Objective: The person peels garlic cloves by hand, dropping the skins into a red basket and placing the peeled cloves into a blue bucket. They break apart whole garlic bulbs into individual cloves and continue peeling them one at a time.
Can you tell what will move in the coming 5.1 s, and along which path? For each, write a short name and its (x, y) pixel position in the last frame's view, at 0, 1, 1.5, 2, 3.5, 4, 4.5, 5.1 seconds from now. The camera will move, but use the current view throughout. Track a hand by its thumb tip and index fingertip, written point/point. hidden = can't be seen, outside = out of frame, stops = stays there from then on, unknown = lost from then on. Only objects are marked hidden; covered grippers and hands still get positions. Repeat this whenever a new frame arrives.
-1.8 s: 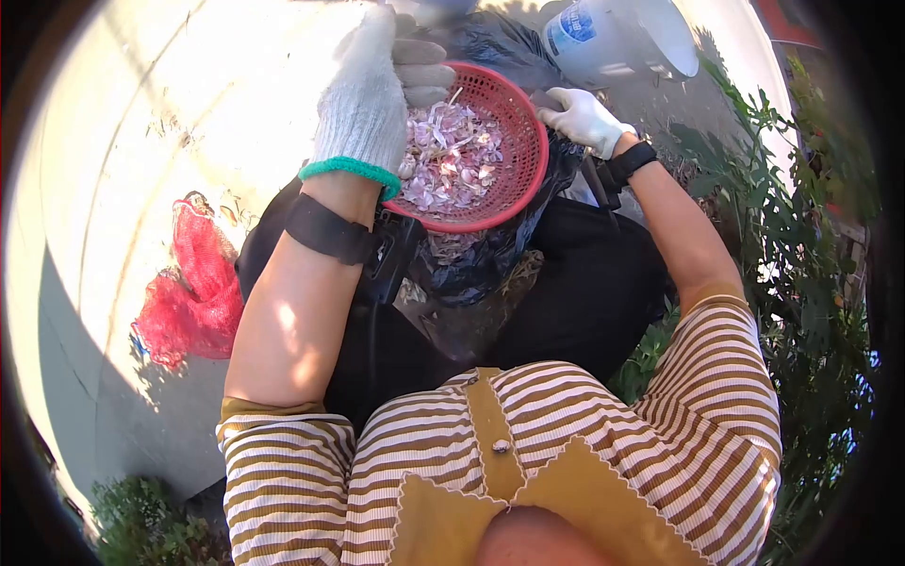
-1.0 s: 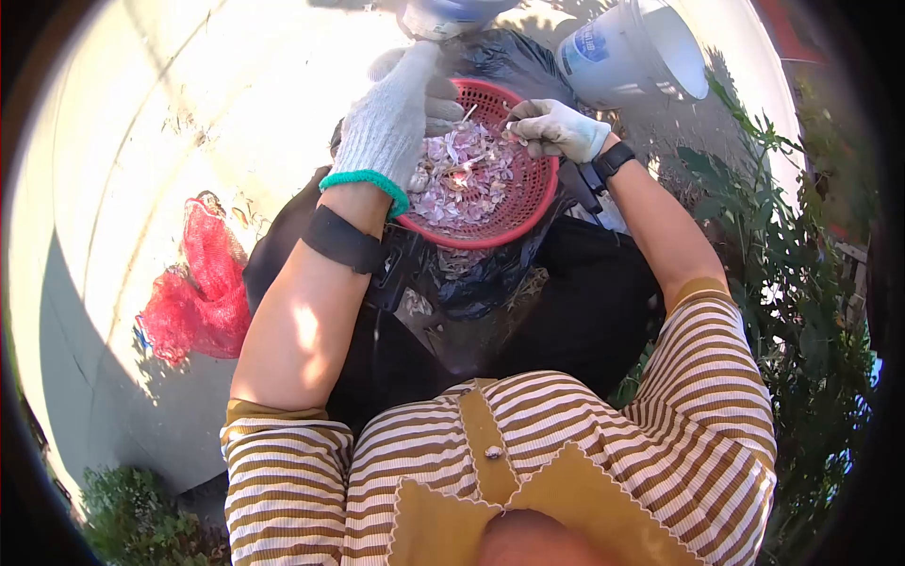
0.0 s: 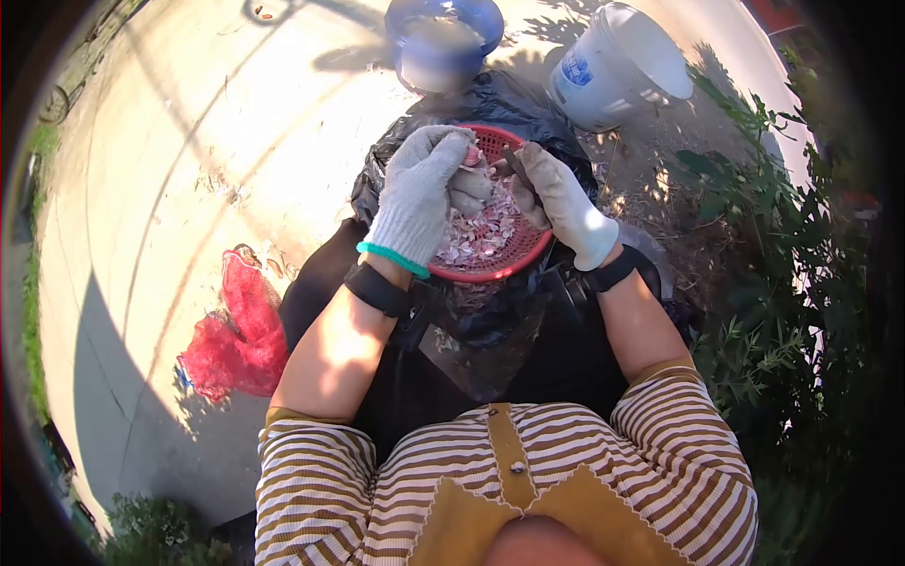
small dark knife: (515, 163) (492, 180) (496, 206) hidden (507, 194) (496, 193) (490, 186) (532, 164)
single garlic clove: (472, 154) (485, 175) (484, 203) (493, 178) (486, 191) (480, 174) (478, 175) (458, 160)
left hand: (459, 138)/(471, 141) (481, 166)/(480, 163) (478, 175)/(495, 185) (493, 187)/(493, 158) (483, 201)/(495, 182) (471, 166)/(483, 161) (470, 165)/(484, 156) (460, 157)/(478, 148)
right hand: (519, 152)/(500, 168) (507, 194)/(498, 182) (513, 210)/(494, 213) (509, 197)/(495, 200) (511, 208)/(508, 211) (513, 187)/(500, 198) (507, 186)/(497, 187) (529, 172)/(532, 182)

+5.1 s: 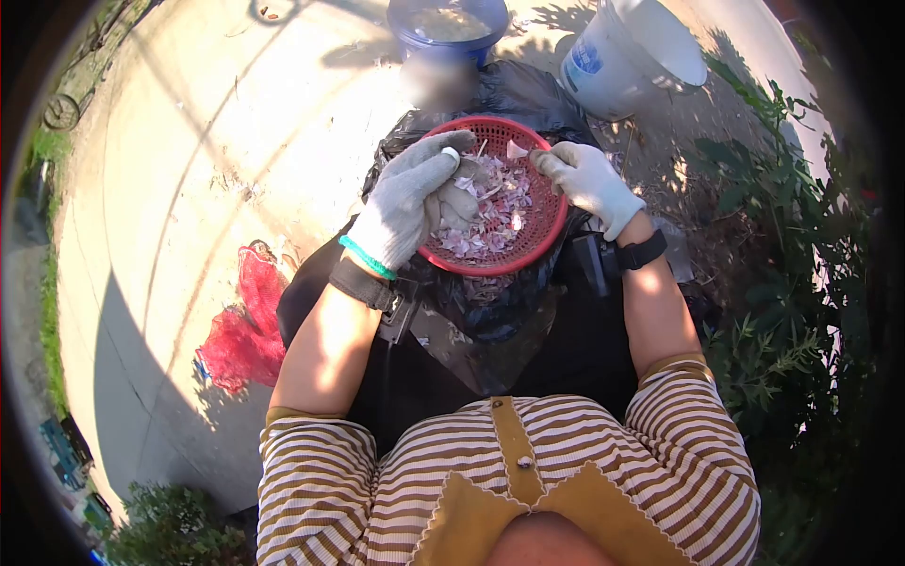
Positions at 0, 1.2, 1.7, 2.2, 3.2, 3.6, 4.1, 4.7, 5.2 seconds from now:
small dark knife: (534, 156) hidden (548, 153) (559, 150) (592, 142) (563, 134) (556, 132) (546, 130) (536, 143)
whole garlic bulb: (442, 221) (442, 221) hidden hidden (518, 150) (511, 137) (521, 142) (503, 149) (505, 148)
left hand: (450, 153)/(472, 143) (412, 212)/(411, 207) (450, 220)/(453, 204) (491, 164)/(480, 173) (538, 177)/(507, 136) (506, 132)/(498, 119) (493, 124)/(511, 135) (495, 140)/(491, 128) (489, 140)/(490, 139)
right hand: (531, 164)/(536, 174) (530, 154)/(532, 165) (542, 162)/(546, 169) (549, 137)/(544, 155) (560, 134)/(529, 162) (534, 132)/(524, 130) (552, 123)/(515, 137) (511, 135)/(502, 137) (497, 162)/(496, 138)

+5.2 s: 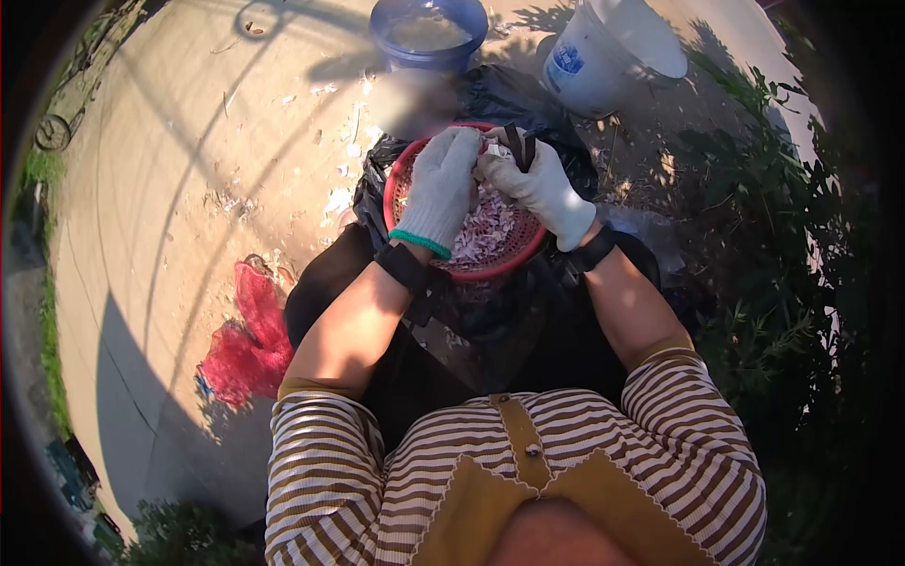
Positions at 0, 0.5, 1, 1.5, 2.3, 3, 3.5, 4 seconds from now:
small dark knife: (516, 147) (510, 143) (504, 140) (513, 135) (503, 133) (504, 134) (505, 135) (481, 164)
whole garlic bulb: (488, 153) (451, 143) (480, 159) hidden hidden hidden hidden hidden
pink-skinned garlic clove: hidden hidden hidden (479, 153) (461, 149) (492, 160) (485, 159) (455, 148)
plump pink garlic clove: hidden (438, 177) hidden hidden (446, 183) (457, 198) (460, 209) (441, 195)
left hand: (471, 146)/(472, 146) (432, 120)/(471, 137) (472, 148)/(481, 153) (464, 139)/(460, 138) (449, 140)/(457, 139) (480, 155)/(487, 143) (494, 171)/(495, 147) (460, 146)/(460, 143)
right hand: (479, 168)/(477, 145) (538, 126)/(507, 124) (486, 142)/(481, 161) (496, 133)/(481, 152) (506, 128)/(490, 145) (499, 132)/(493, 148) (490, 141)/(485, 150) (492, 170)/(481, 170)

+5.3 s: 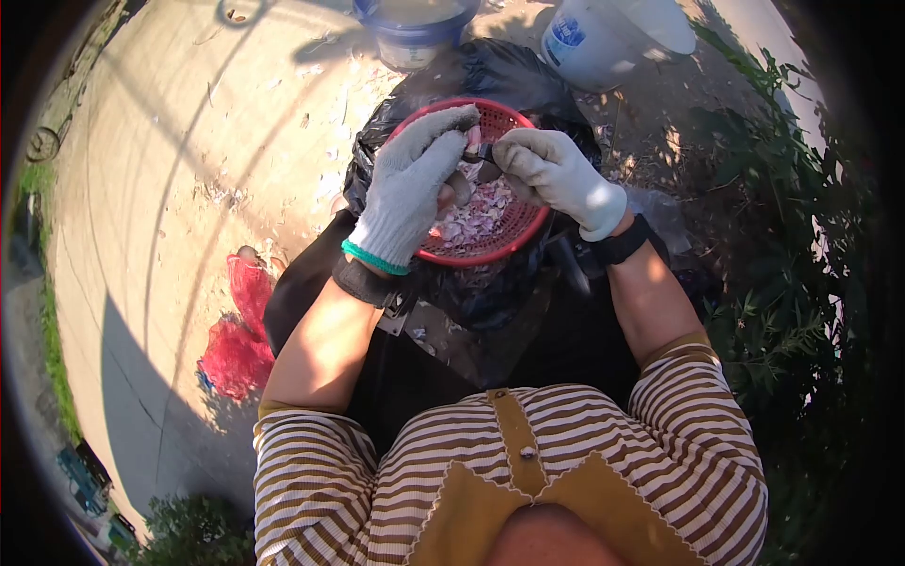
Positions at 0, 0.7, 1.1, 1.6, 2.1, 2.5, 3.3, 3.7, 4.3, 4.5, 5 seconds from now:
small dark knife: (481, 154) (498, 158) (491, 153) (482, 147) (492, 161) (483, 177) (496, 177) hidden hidden hidden (484, 171)
pink-skinned garlic clove: (472, 139) (445, 137) (467, 149) (451, 149) (458, 157) (463, 179) (483, 187) (492, 172) (482, 170) (478, 170) (470, 169)
plump pink garlic clove: (445, 197) (412, 193) (438, 199) hidden hidden hidden hidden hidden hidden hidden hidden
left hand: (458, 129)/(467, 115) (432, 132)/(449, 128) (468, 148)/(470, 141) (454, 162)/(451, 135) (462, 170)/(465, 139) (465, 193)/(474, 163) (482, 196)/(492, 166) (486, 179)/(484, 140) (473, 170)/(474, 145) (460, 167)/(461, 128) (470, 186)/(478, 150)
right hand: (504, 150)/(486, 163) (508, 157)/(501, 170) (482, 124)/(473, 149) (495, 148)/(486, 162) (502, 165)/(502, 171) (497, 179)/(503, 185) (511, 171)/(507, 188) (508, 154)/(501, 167) (493, 153)/(485, 164) (496, 156)/(497, 164) (496, 171)/(503, 183)

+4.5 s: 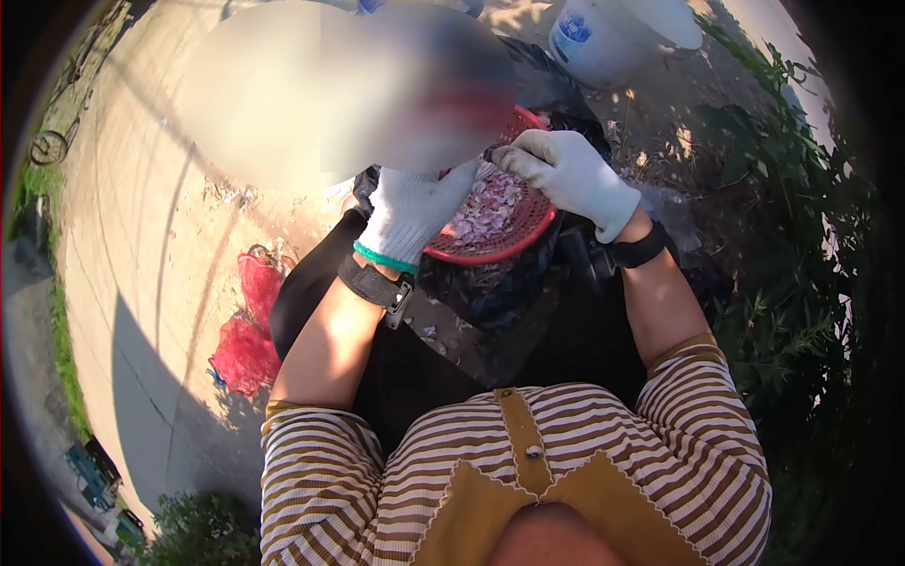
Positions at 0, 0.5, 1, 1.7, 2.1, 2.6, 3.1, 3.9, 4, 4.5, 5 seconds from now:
small dark knife: hidden (491, 169) (492, 170) (482, 155) (475, 147) (485, 158) (480, 155) (483, 142) (475, 137) (471, 137) (460, 142)
pink-skinned garlic clove: (485, 169) (477, 168) (477, 167) (446, 133) (454, 137) (464, 155) hidden hidden hidden hidden hidden
pale-skinned garlic clove: hidden hidden hidden hidden hidden hidden (463, 175) (435, 130) (441, 129) (444, 134) (448, 139)
plump pink garlic clove: hidden hidden hidden (425, 185) (430, 190) (426, 202) (444, 205) (424, 181) (432, 179) (442, 179) (435, 191)
left hand: (467, 166)/(467, 127) (478, 185)/(484, 149) (481, 183)/(482, 151) (441, 131)/(442, 113) (446, 133)/(444, 118) (447, 152)/(466, 144) (463, 143)/(497, 153) (405, 111)/(447, 117) (412, 113)/(447, 116) (443, 129)/(450, 117) (425, 119)/(463, 122)
right hand: (502, 155)/(504, 163) (503, 169)/(511, 182) (503, 167)/(512, 185) (498, 162)/(493, 169) (497, 157)/(495, 163) (502, 160)/(496, 173) (493, 176)/(491, 175) (494, 157)/(486, 161) (488, 157)/(487, 149) (470, 149)/(493, 152) (474, 139)/(471, 159)

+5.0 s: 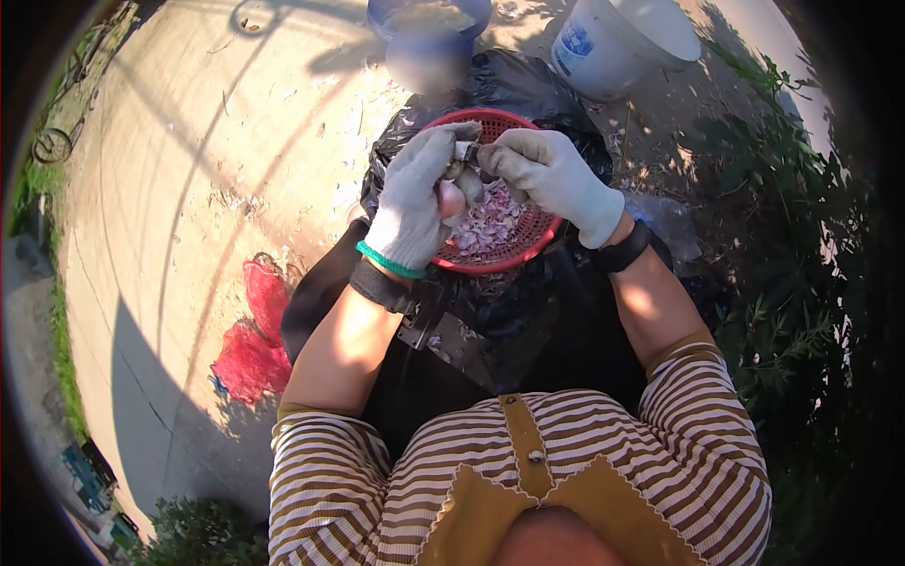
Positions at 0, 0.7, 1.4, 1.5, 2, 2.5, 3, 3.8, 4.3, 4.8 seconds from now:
small dark knife: (474, 153) (527, 167) (490, 144) (494, 145) (513, 121) (520, 115) (508, 122) (475, 89) (462, 134) (480, 118)
pale-skinned garlic clove: (462, 150) (442, 142) (464, 145) (466, 146) (476, 154) (468, 147) (453, 138) hidden hidden hidden
plump pink garlic clove: (450, 200) (424, 198) (459, 203) (457, 205) (447, 208) (445, 202) (432, 194) (420, 169) (441, 143) (459, 144)
left hand: (442, 130)/(477, 134) (416, 124)/(454, 125) (461, 147)/(473, 160) (456, 147)/(476, 159) (448, 142)/(479, 148) (439, 135)/(470, 139) (433, 134)/(459, 136) (400, 117)/(415, 120) (436, 131)/(441, 122) (459, 139)/(479, 133)
right hand: (488, 151)/(483, 169) (542, 154)/(513, 179) (464, 160)/(465, 153) (463, 154)/(460, 150) (495, 135)/(490, 138) (513, 126)/(505, 138) (475, 145)/(469, 141) (482, 77)/(473, 94) (433, 150)/(432, 141) (468, 130)/(463, 154)

